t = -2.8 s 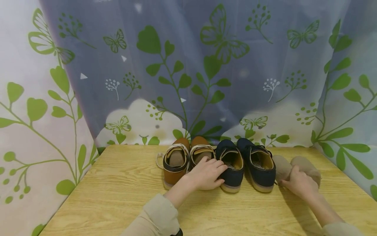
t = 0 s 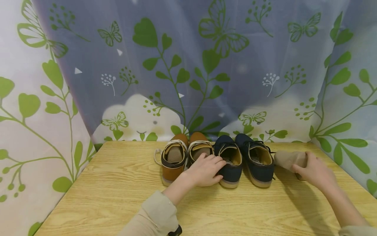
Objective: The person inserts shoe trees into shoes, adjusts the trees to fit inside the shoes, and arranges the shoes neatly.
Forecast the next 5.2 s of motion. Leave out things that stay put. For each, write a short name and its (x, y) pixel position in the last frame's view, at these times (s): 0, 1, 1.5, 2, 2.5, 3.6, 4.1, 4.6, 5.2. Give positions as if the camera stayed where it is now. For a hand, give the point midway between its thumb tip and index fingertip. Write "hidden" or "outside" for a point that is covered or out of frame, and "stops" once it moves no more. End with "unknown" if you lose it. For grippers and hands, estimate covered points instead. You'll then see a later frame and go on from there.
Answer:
tan cardboard shoe tree: (290, 161) (294, 154) (294, 152) (293, 149) (291, 148) (279, 149) (275, 150) (270, 152) (264, 152)
right hand: (295, 156) (298, 151) (299, 148) (297, 146) (294, 145) (282, 146) (278, 148) (274, 147) (267, 147)

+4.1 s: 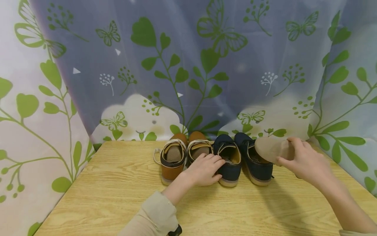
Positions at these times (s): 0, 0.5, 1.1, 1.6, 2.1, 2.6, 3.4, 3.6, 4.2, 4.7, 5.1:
tan cardboard shoe tree: (274, 149) (269, 151) (262, 151) (256, 151) (252, 150) (250, 150) (246, 150) (245, 151) (240, 150) (237, 150) (235, 149)
right hand: (276, 146) (273, 146) (266, 146) (260, 145) (256, 143) (254, 143) (250, 142) (249, 143) (244, 142) (240, 141) (237, 139)

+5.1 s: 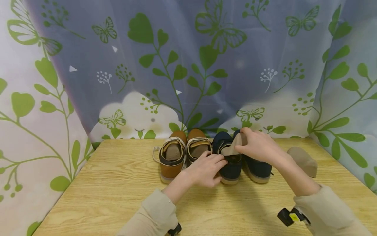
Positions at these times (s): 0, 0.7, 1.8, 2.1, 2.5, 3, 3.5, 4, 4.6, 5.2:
tan cardboard shoe tree: (234, 147) (232, 147) (231, 148) (230, 148) (229, 148) (229, 148) stops
right hand: (236, 137) (232, 139) (231, 141) (230, 142) (230, 142) (229, 142) (228, 142) (227, 142) stops

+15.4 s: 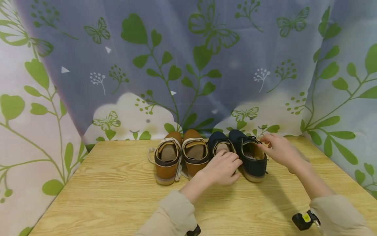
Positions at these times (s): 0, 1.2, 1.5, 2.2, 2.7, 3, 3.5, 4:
left hand: (238, 165) (248, 167) stops
right hand: (255, 142) (293, 146) (297, 152) (294, 162) (294, 162) (298, 161) (301, 160) (297, 159)

